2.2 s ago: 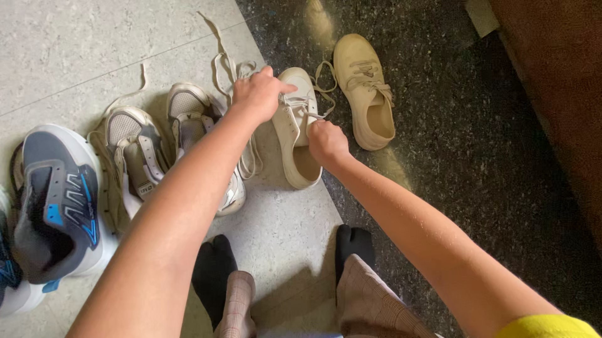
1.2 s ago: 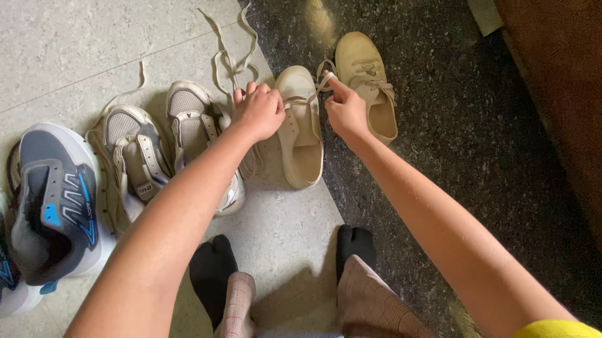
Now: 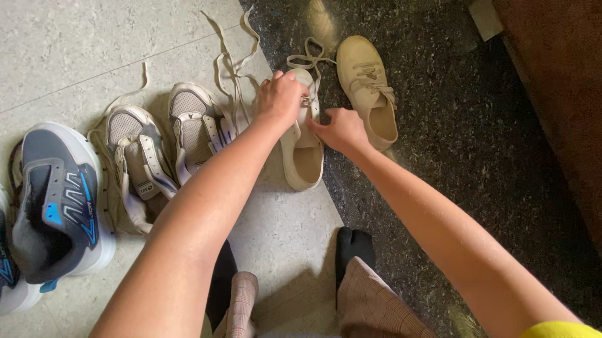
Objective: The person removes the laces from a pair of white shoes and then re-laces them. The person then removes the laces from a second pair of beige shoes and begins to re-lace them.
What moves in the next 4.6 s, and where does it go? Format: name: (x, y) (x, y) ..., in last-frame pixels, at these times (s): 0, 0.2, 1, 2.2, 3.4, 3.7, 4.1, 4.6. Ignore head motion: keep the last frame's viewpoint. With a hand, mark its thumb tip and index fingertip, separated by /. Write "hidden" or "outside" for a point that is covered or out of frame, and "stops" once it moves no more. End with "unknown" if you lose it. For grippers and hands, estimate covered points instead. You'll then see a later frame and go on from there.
off-white flat shoelace: (310, 75) (313, 74) (307, 78) (313, 75) (319, 81) (319, 81) (320, 88) (304, 81)
left hand: (297, 96)/(306, 98) (303, 99)/(307, 100) (285, 89)/(290, 78) (311, 91)/(310, 90) (312, 102)/(318, 107) (307, 104)/(308, 105) (299, 87)/(307, 84) (280, 49)/(285, 49)
right hand: (308, 124)/(327, 124) (309, 134)/(320, 129) (320, 137)/(325, 127) (322, 140)/(329, 117) (318, 143)/(328, 117) stops

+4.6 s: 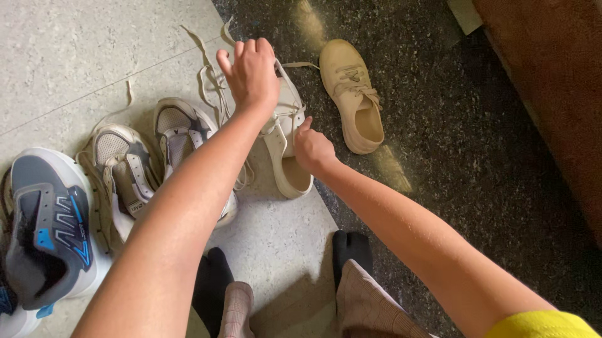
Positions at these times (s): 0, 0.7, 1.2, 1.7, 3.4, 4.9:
off-white flat shoelace: (289, 84) (271, 75) (283, 66) (287, 104) (273, 63) (238, 70)
left hand: (261, 55)/(267, 54) (295, 100)/(292, 98) (282, 103)/(287, 93) (265, 88)/(271, 83) (219, 2)/(230, 7) (274, 87)/(287, 75)

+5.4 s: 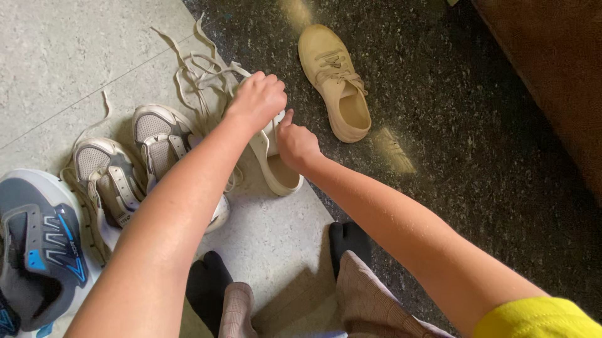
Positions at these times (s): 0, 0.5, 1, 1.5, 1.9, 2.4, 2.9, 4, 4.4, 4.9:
off-white flat shoelace: (226, 73) (225, 75) (222, 76) (219, 77) (221, 78) (226, 91) (214, 79) (240, 118) (213, 83) (245, 26)
left hand: (272, 100)/(273, 101) (281, 122)/(278, 111) (280, 119)/(277, 109) (271, 100)/(270, 99) (270, 103)/(271, 104) (240, 42)/(238, 51) (233, 122)/(239, 115) (240, 125)/(231, 112) (164, 81)/(158, 76) (173, 72)/(156, 60)
right hand: (288, 139)/(294, 110) (285, 137)/(295, 111) (286, 140)/(293, 111) (287, 140)/(294, 110) (288, 140)/(295, 110) (288, 145)/(294, 114) (278, 140)/(289, 110) (257, 114)/(262, 113) (258, 89)/(263, 90) (296, 28)/(300, 28)

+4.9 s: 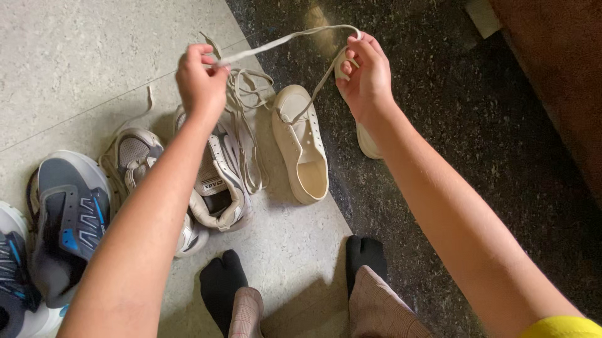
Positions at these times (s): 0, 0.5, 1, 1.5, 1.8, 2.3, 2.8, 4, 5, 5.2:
off-white flat shoelace: (301, 34) (298, 74) (278, 92) (240, 78) (235, 77) (268, 104) (244, 80) (257, 87) (230, 78) (229, 76)
left hand: (225, 68)/(211, 55) (276, 122)/(277, 119) (262, 101)/(262, 106) (183, 45)/(186, 48) (272, 113)/(274, 111) (265, 107)/(267, 110) (196, 50)/(199, 49) (231, 66)/(235, 67) (274, 114)/(282, 116) (282, 114)/(283, 119)
right hand: (351, 42)/(354, 42) (295, 138)/(308, 133) (293, 146)/(305, 143) (295, 146)/(305, 142) (292, 146)/(303, 142) (292, 146)/(302, 142) (293, 146)/(302, 142) (294, 145)/(304, 143) (293, 144)/(301, 139) (292, 144)/(301, 138)

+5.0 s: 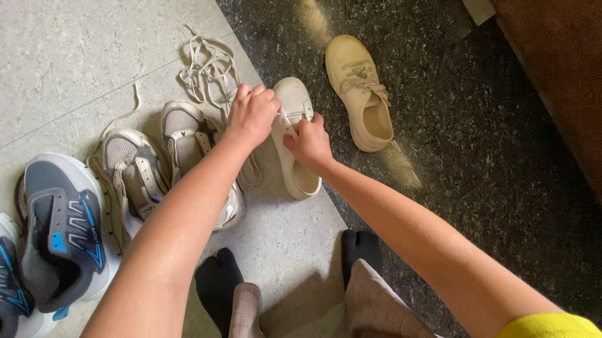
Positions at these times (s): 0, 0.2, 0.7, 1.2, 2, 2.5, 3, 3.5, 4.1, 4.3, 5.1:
off-white flat shoelace: (218, 75) (217, 73) (224, 66) (238, 66) (238, 43) (269, 67) (284, 43) (279, 40) (305, 38) (317, 22) (342, 30)
left hand: (265, 110)/(273, 112) (274, 110)/(275, 115) (218, 63)/(220, 52) (249, 55)/(253, 62) outside/(157, 2) (206, 84)/(155, 41) (259, 70)/(261, 76) (206, 28)/(203, 37) outside outside (302, 165)/(311, 118)
right hand: (286, 140)/(294, 135) (285, 140)/(294, 133) (285, 140)/(299, 135) (279, 129)/(289, 101) (304, 60)/(306, 71) (292, 32)/(302, 50) outside (356, 30)/(370, 19) (295, 70)/(303, 77) (327, 44)/(331, 55) outside/(361, 24)

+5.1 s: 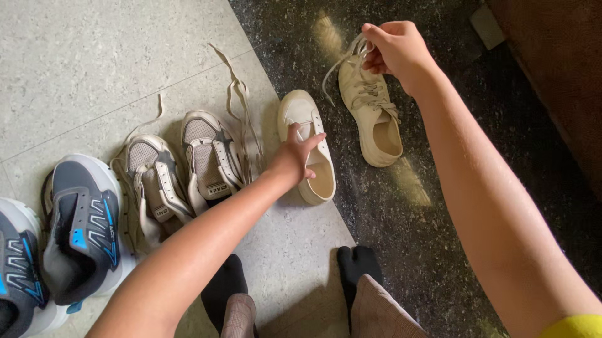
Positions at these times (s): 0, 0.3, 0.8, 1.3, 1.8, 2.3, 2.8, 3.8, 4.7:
white canvas shoe: (307, 146) (301, 126) (300, 125) (300, 125) (302, 124) (300, 123) (291, 128) (293, 122) (293, 122)
off-white flat shoelace: (353, 54) (344, 38) (323, 92) (327, 100) stops
beige canvas shoe: (371, 111) (371, 111) (371, 111) (371, 111) (371, 111) (371, 111) (372, 110) (377, 106) (386, 127)
long greyish-white shoelace: (242, 117) (242, 117) (244, 121) (247, 128) stops
beige shoelace: (373, 99) (373, 99) (373, 99) (373, 99) (373, 99) (373, 99) (373, 99) (376, 100) (384, 115)
left hand: (311, 180)/(321, 135) (308, 152)/(306, 109) (272, 171)/(260, 149) (281, 171)/(276, 148) (334, 165)/(330, 118) (324, 169)/(321, 128) (320, 172)/(319, 130) (384, 118)/(391, 96) (384, 117)/(380, 116)
right hand: (367, 27)/(371, 50) outside/(363, 7) (333, 120)/(338, 124) (337, 144)/(343, 141) (343, 151)/(336, 134) (354, 135)/(352, 125) (389, 133)/(398, 105) (393, 130)/(397, 119) (393, 162)/(402, 130)

